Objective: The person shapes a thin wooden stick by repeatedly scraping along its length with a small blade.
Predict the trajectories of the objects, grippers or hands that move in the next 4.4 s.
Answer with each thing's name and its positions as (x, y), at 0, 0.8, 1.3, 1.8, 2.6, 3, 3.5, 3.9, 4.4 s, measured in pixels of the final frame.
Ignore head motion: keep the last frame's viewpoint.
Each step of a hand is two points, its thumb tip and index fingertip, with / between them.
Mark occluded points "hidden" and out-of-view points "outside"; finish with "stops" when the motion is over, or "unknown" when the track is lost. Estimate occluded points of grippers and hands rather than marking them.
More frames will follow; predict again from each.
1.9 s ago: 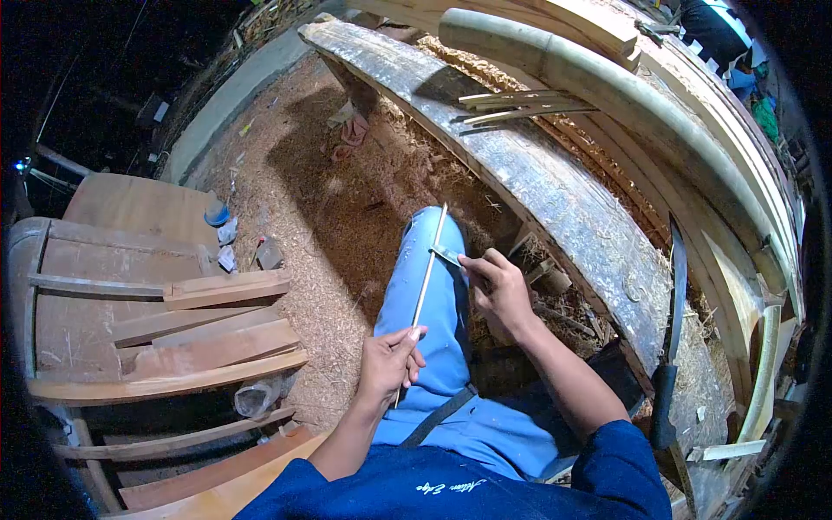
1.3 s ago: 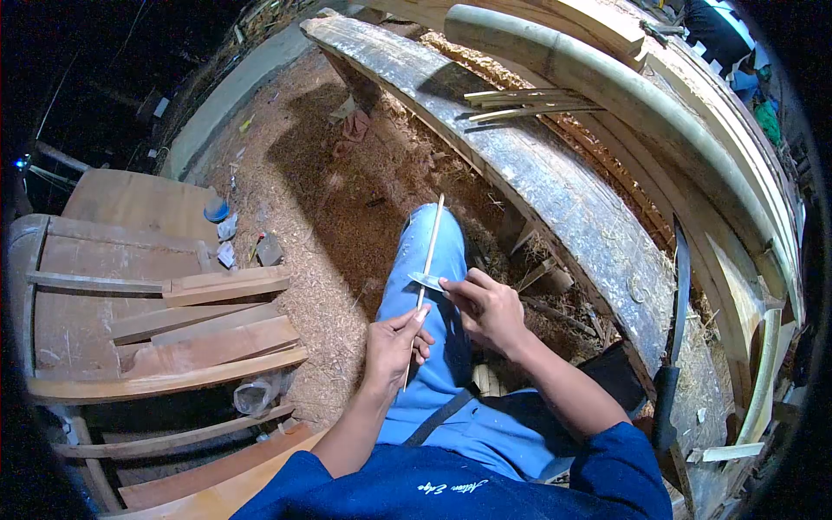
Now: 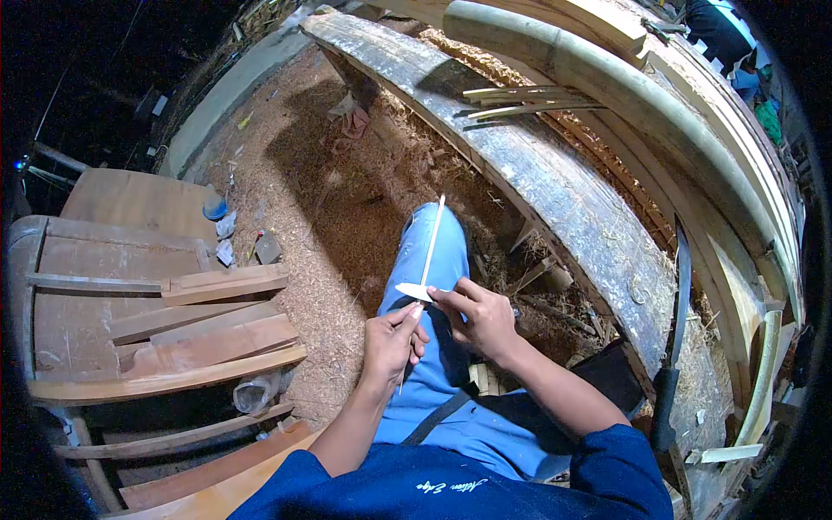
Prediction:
thin wooden stick: (421, 292) (415, 315) (412, 314) (418, 298) (417, 288) (420, 290) (416, 295) (411, 290) (418, 288)
small knife with dark handle: (435, 296) (464, 252) (483, 257) (454, 292) (443, 296) (441, 293) (439, 287) (436, 295) (448, 282)
left hand: (419, 308)/(427, 307) (412, 362)/(417, 353) (404, 351)/(416, 348) (411, 316)/(424, 311) (412, 299)/(424, 298) (417, 295)/(427, 305) (409, 318)/(419, 322) (398, 332)/(408, 336) (421, 289)/(432, 294)
right hand: (455, 315)/(435, 292) (474, 271)/(464, 244) (484, 253)/(488, 275) (463, 300)/(450, 283) (454, 305)/(443, 288) (459, 314)/(441, 286) (460, 307)/(437, 281) (454, 317)/(426, 289) (457, 292)/(455, 263)

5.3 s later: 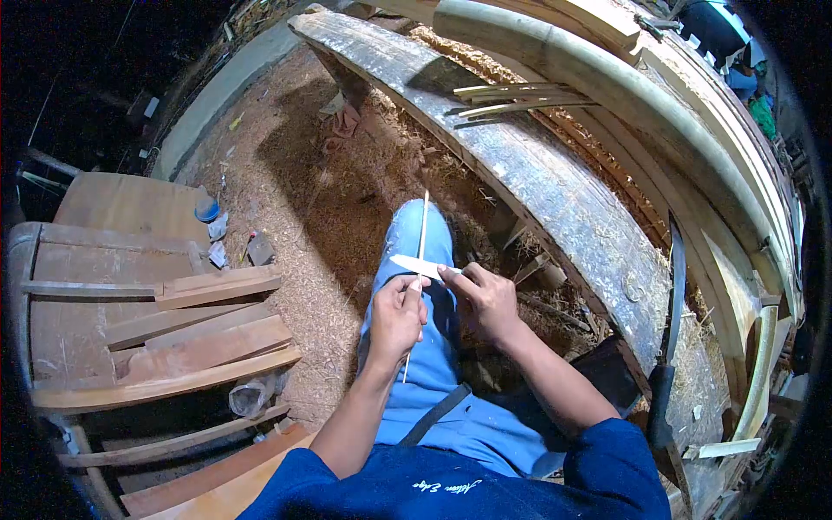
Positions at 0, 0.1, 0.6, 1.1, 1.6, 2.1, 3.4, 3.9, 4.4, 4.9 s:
thin wooden stick: (417, 285) (426, 295) (416, 332) (430, 358) (416, 326) (404, 299) (423, 305) (407, 350) (420, 300) (417, 322)
small knife with dark handle: (442, 274) (448, 259) (449, 252) (470, 248) (502, 247) (463, 272) (442, 297) (475, 242) (437, 312) (472, 257)
left hand: (419, 281)/(430, 285) (424, 294)/(434, 297) (412, 352)/(423, 354) (417, 370)/(427, 377) (409, 349)/(422, 353) (404, 316)/(411, 316) (415, 318)/(426, 320) (385, 376)/(397, 377) (413, 310)/(422, 321) (413, 340)/(419, 339)
right hand: (463, 286)/(446, 269) (463, 277)/(449, 260) (453, 265)/(449, 248) (470, 261)/(466, 248) (496, 252)/(485, 261) (461, 272)/(465, 283) (436, 304)/(461, 308) (475, 249)/(482, 277) (428, 321)/(456, 322) (465, 264)/(479, 282)

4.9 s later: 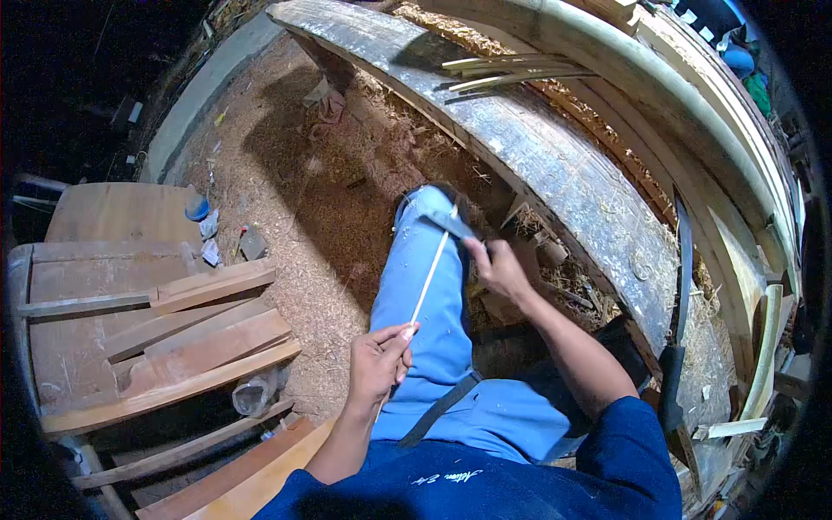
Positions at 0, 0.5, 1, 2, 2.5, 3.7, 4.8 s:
thin wooden stick: (416, 311) (423, 289) (416, 307) (420, 285) (422, 286) (420, 288) (415, 312)
small knife with dark handle: (471, 238) (441, 289) (447, 256) (443, 289) (440, 299) (445, 283) (473, 247)
left hand: (413, 330)/(420, 328) (417, 299)/(424, 306) (411, 324)/(419, 322) (418, 294)/(429, 295) (419, 304)/(430, 298) (414, 305)/(421, 296) (408, 346)/(417, 363)
right hand: (463, 246)/(479, 264) (433, 300)/(458, 302) (445, 261)/(463, 273) (436, 296)/(462, 302) (434, 305)/(462, 308) (438, 292)/(468, 291) (467, 247)/(476, 260)

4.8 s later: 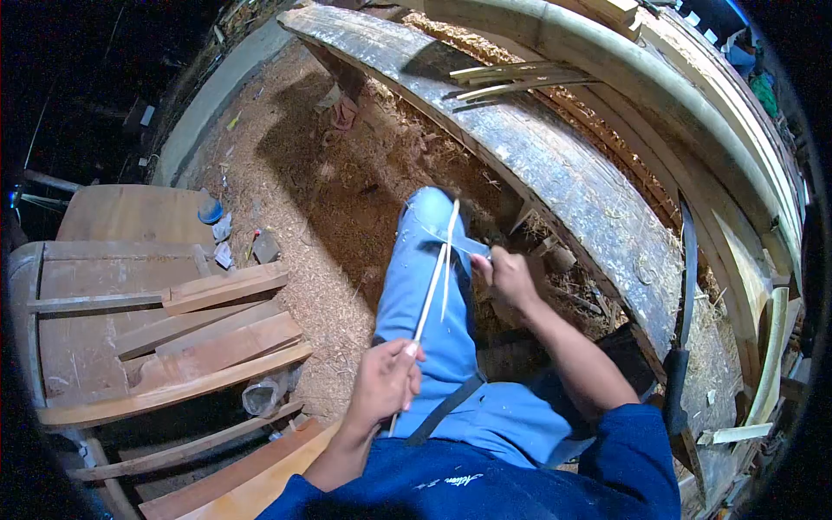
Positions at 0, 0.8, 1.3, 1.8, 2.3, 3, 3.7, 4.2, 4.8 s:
thin wooden stick: (424, 315) (428, 328) (423, 308) (419, 283) (427, 275) (449, 270) (426, 297) (438, 279) (420, 311)
small knife with dark handle: (481, 252) (487, 239) (506, 257) (522, 267) (440, 274) (458, 284) (452, 288) (452, 283) (469, 254)
thin wood sliver: (446, 279) (523, 281) (517, 267) hidden hidden hidden hidden hidden hidden
left hand: (416, 347)/(424, 364) (410, 370)/(428, 380) (415, 322)/(433, 322) (413, 299)/(432, 300) (420, 282)/(427, 282) (442, 279)/(449, 291) (421, 306)/(432, 303) (430, 288)/(439, 287) (403, 337)/(414, 333)
right hand: (475, 251)/(485, 264) (453, 263)/(450, 272) (500, 257)/(507, 274) (543, 313)/(532, 283) (456, 299)/(444, 276) (466, 302)/(461, 281) (462, 301)/(459, 280) (456, 297)/(454, 275) (473, 270)/(474, 256)

